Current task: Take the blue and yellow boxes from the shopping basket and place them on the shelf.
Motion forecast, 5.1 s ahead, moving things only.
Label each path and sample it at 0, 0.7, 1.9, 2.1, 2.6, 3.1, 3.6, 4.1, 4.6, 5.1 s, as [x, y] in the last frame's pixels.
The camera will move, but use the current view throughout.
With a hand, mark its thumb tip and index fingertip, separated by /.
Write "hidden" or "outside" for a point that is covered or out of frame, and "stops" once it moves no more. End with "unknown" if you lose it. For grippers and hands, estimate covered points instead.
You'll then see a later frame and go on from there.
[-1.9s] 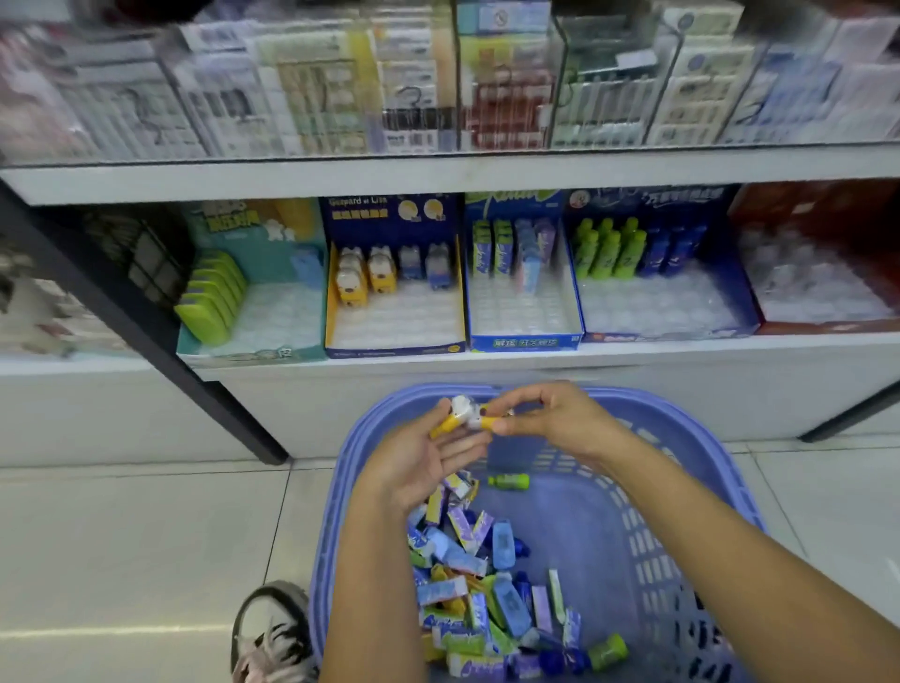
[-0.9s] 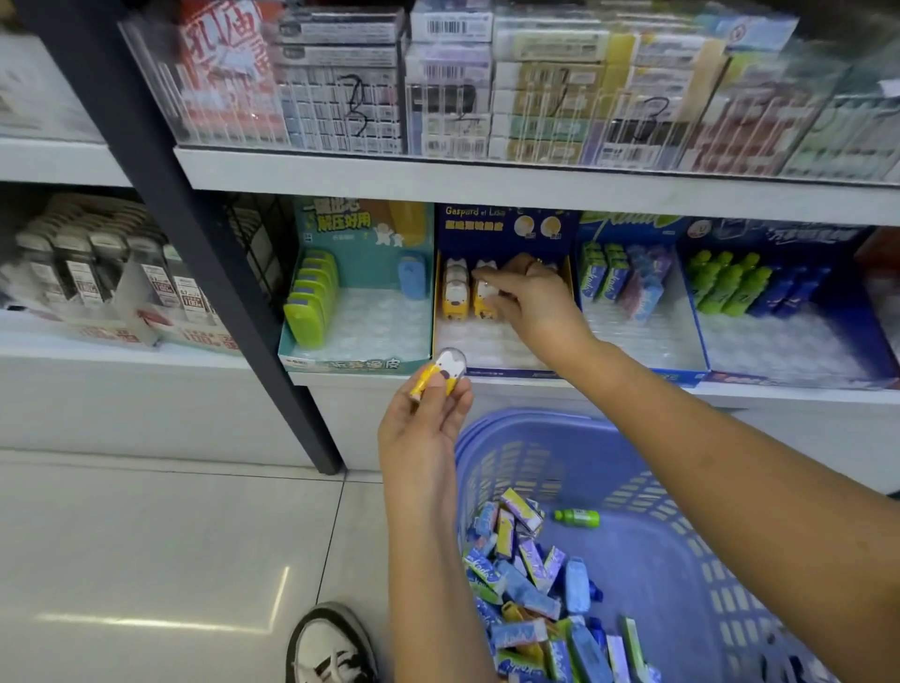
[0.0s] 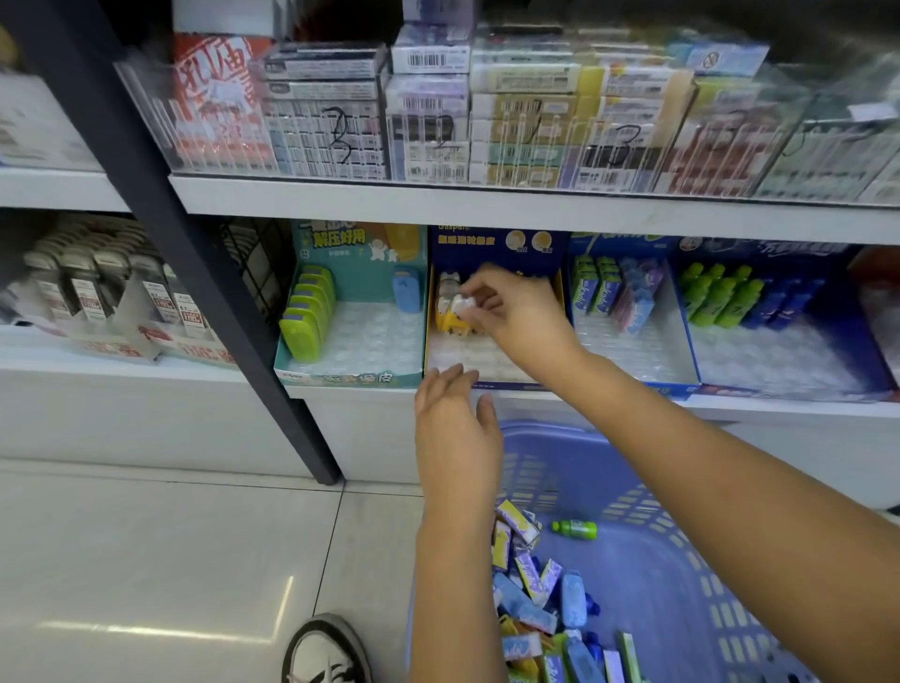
purple and yellow Kada box: hidden hidden [585, 557] [619, 505] [675, 278] [657, 286] [650, 296] hidden hidden hidden
purple and yellow Kada box: hidden hidden [533, 564] [556, 510] [623, 413] [625, 389] [618, 371] [644, 334] [655, 295] [644, 308]
left hand: [477, 388]/[468, 357] [479, 388]/[493, 399] [539, 566]/[531, 563] [568, 516]/[560, 508] [648, 402]/[654, 386] [654, 396]/[645, 386] [646, 385]/[637, 372] [659, 353]/[647, 336] [659, 400]/[641, 349] [658, 404]/[645, 353]
right hand: [462, 311]/[463, 296] [497, 368]/[492, 346] [599, 567]/[584, 551] [625, 502]/[609, 487] [693, 270]/[690, 259] [664, 274]/[659, 265] [658, 284]/[655, 277] [680, 314]/[677, 301] [679, 274]/[673, 264] [660, 294]/[653, 284]

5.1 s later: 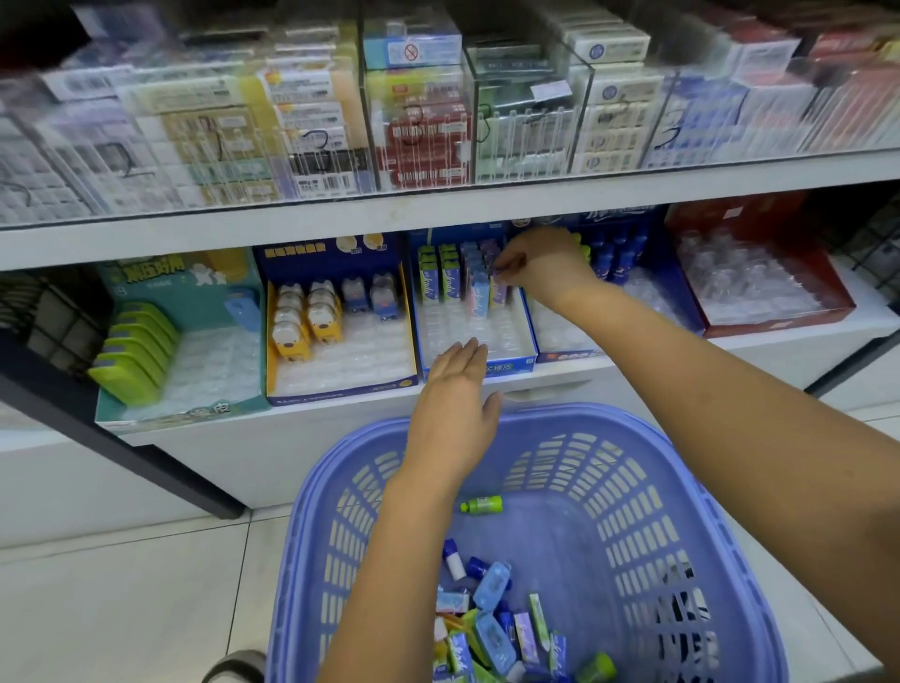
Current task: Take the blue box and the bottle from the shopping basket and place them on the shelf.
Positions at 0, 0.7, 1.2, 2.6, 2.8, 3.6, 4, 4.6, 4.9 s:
light blue plastic case: [492, 586] [483, 593] [522, 522] [228, 323] [230, 325] hidden hidden hidden hidden
light blue plastic case: [495, 642] [495, 642] [499, 646] [159, 423] [170, 423] [228, 321] [234, 333] stops
left hand: [497, 382]/[484, 334] [430, 581]/[440, 570] [475, 646]/[492, 617] [184, 416]/[197, 421] [191, 417]/[207, 424] [244, 374]/[238, 355] [267, 389]/[255, 369] [255, 387]/[252, 369] [336, 433]/[335, 451]
right hand: [498, 273]/[495, 264] [491, 577]/[475, 565] [511, 512]/[509, 515] [247, 316]/[244, 300] [245, 313]/[251, 300] [231, 309]/[230, 286] [232, 323]/[229, 304] [240, 310]/[245, 307] [323, 370]/[334, 373]

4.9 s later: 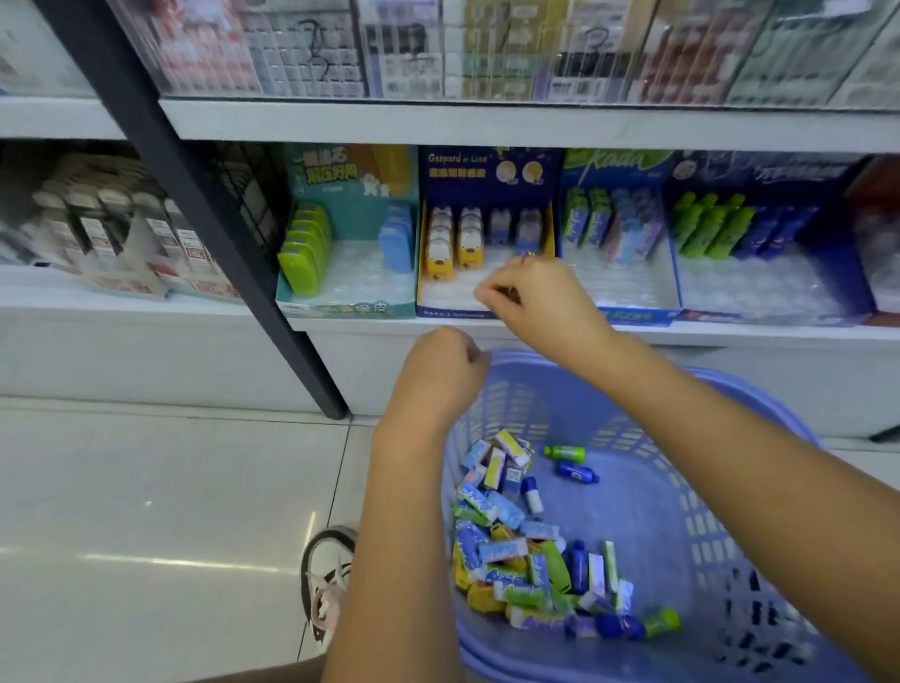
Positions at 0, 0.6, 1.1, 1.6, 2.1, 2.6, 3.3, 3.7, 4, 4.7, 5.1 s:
light blue and pink Kada box: [540, 531] [535, 529] [578, 452] [650, 230] [629, 252] stops
light blue plastic case: [506, 511] [520, 492] [532, 476] [586, 339] [571, 314] [507, 261] [396, 249] [395, 254] stops
left hand: [479, 348]/[471, 365] [508, 492]/[503, 488] [526, 475]/[523, 464] [584, 329]/[583, 323] [569, 321]/[570, 290] [505, 272]/[496, 243] [417, 312]/[398, 282] [420, 310]/[396, 280] [415, 304]/[398, 277] [518, 487]/[528, 455] [514, 482]/[521, 468]
right hand: [482, 286]/[484, 293] [545, 533]/[534, 519] [569, 448]/[558, 433] [662, 217]/[667, 203] [638, 250]/[636, 239] [515, 255]/[510, 233] [397, 244]/[390, 229] [396, 247]/[388, 224] [403, 244]/[386, 225] [586, 498]/[572, 492] [538, 529]/[531, 515]

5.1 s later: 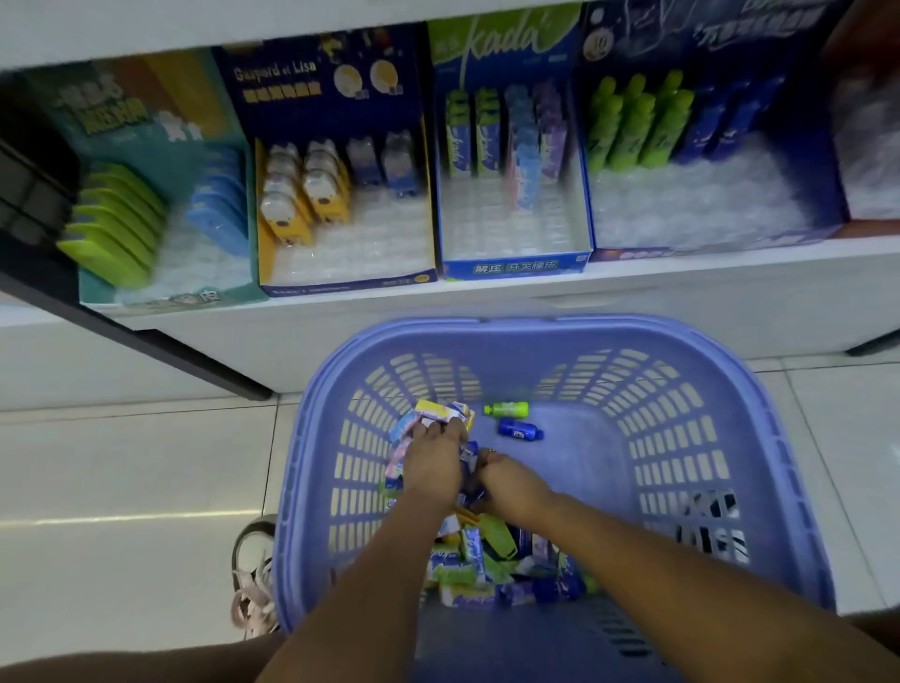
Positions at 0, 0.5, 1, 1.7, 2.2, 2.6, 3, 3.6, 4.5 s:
dark blue cartoon eraser: [472, 486] [493, 423] [428, 240] [354, 170] [353, 174] [325, 172] [325, 172] hidden hidden
dark blue cartoon eraser: [468, 456] [448, 406] [356, 295] [313, 265] [314, 262] [319, 258] [366, 175] [369, 193] [362, 193]
left hand: [448, 451]/[457, 433] [455, 392]/[456, 395] [343, 273]/[378, 287] [301, 265]/[308, 254] [300, 268]/[296, 256] [298, 258]/[298, 250] [359, 249]/[345, 215] [386, 286]/[366, 248] [436, 463]/[439, 448]
right hand: [476, 497]/[472, 481] [494, 414]/[510, 418] [408, 223]/[424, 206] [360, 165]/[369, 139] [362, 163]/[366, 136] [353, 276]/[302, 194] [364, 187]/[340, 138] [362, 178]/[354, 146] [494, 466]/[473, 451]

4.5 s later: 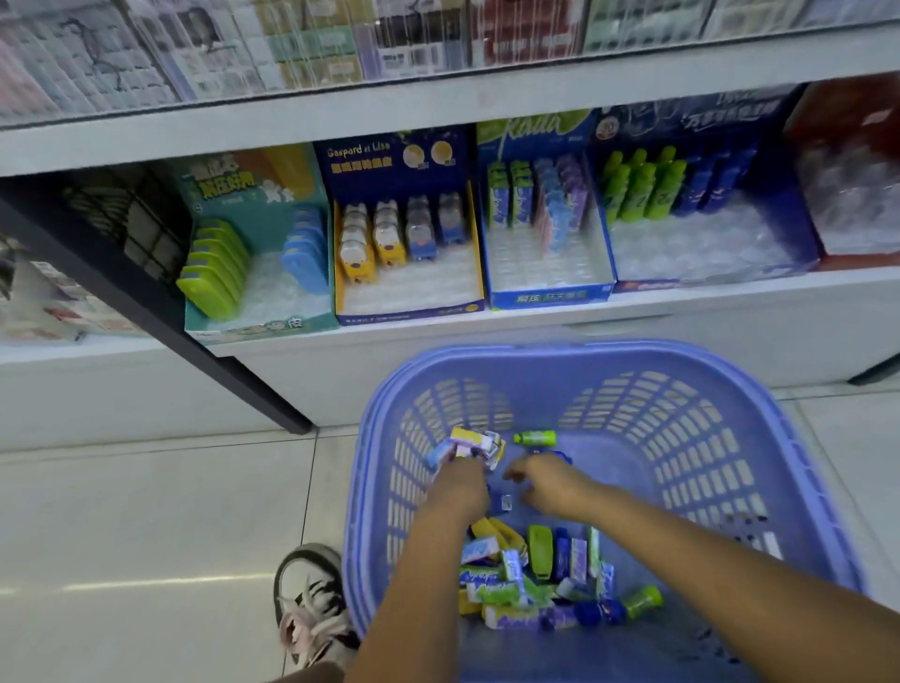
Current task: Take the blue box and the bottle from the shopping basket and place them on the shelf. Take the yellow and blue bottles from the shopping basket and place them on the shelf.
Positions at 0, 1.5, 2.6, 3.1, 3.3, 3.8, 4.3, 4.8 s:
dark blue cartoon eraser: [501, 501] [556, 342] [453, 235] hidden hidden hidden hidden hidden
dark blue cartoon eraser: hidden [500, 401] [417, 282] [448, 229] [453, 240] [452, 250] stops
left hand: [475, 484]/[476, 473] [498, 377]/[511, 394] [422, 298]/[423, 280] [446, 296]/[429, 262] [457, 315]/[439, 281] [459, 318]/[438, 282] [452, 322]/[457, 308] [485, 458]/[485, 450]
right hand: [529, 488]/[507, 476] [554, 328]/[544, 320] [450, 219]/[445, 209] [448, 215]/[454, 198] [455, 233]/[459, 216] [447, 237]/[454, 227] [470, 267]/[462, 234] [539, 466]/[522, 458]

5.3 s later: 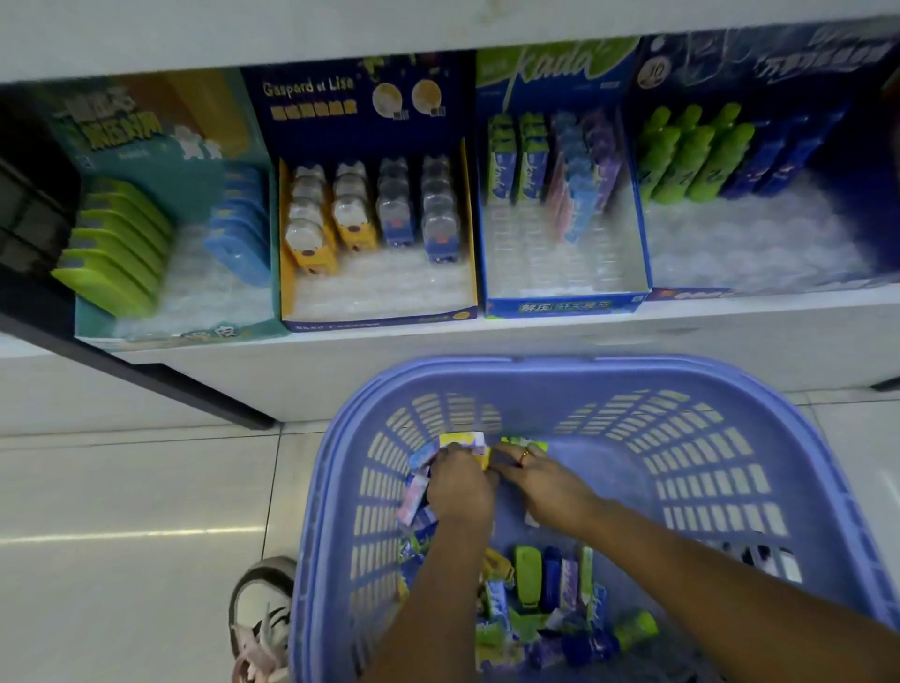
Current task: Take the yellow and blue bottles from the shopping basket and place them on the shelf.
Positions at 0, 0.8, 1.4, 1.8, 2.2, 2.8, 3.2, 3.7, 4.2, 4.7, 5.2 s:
yellow and white cartoon eraser: hidden [492, 464] [364, 231] [353, 244] stops
yellow and white cartoon eraser: [463, 442] [473, 435] [292, 326] [296, 322] [287, 298] [311, 268] stops
white bottle with blue cap: [532, 518] [532, 518] [532, 518] [532, 518] [532, 518] [532, 518] [532, 518] [532, 518] [587, 496] [604, 502] [596, 503]
dark blue mini bottle: [551, 577] [551, 577] [551, 577] [551, 577] [551, 577] [551, 577] [551, 577] [551, 577] [551, 577] [555, 575] [526, 527]
left hand: [488, 470]/[459, 457] [471, 441]/[462, 451] [292, 344]/[295, 335] [292, 337]/[292, 316] [274, 319]/[267, 296] [337, 339]/[326, 304] [361, 355]/[376, 373] [499, 524]/[510, 509] [487, 519]/[498, 497] [559, 582]/[539, 555] [533, 505]/[529, 523]
right hand: [522, 482]/[489, 453] [482, 490]/[474, 452] [366, 224]/[363, 202] [352, 234]/[353, 214] [260, 284]/[265, 271] [301, 263]/[302, 242] [363, 367]/[388, 341] [557, 491]/[544, 498] [589, 489]/[596, 478] [613, 504]/[631, 514] [579, 488]/[591, 443]

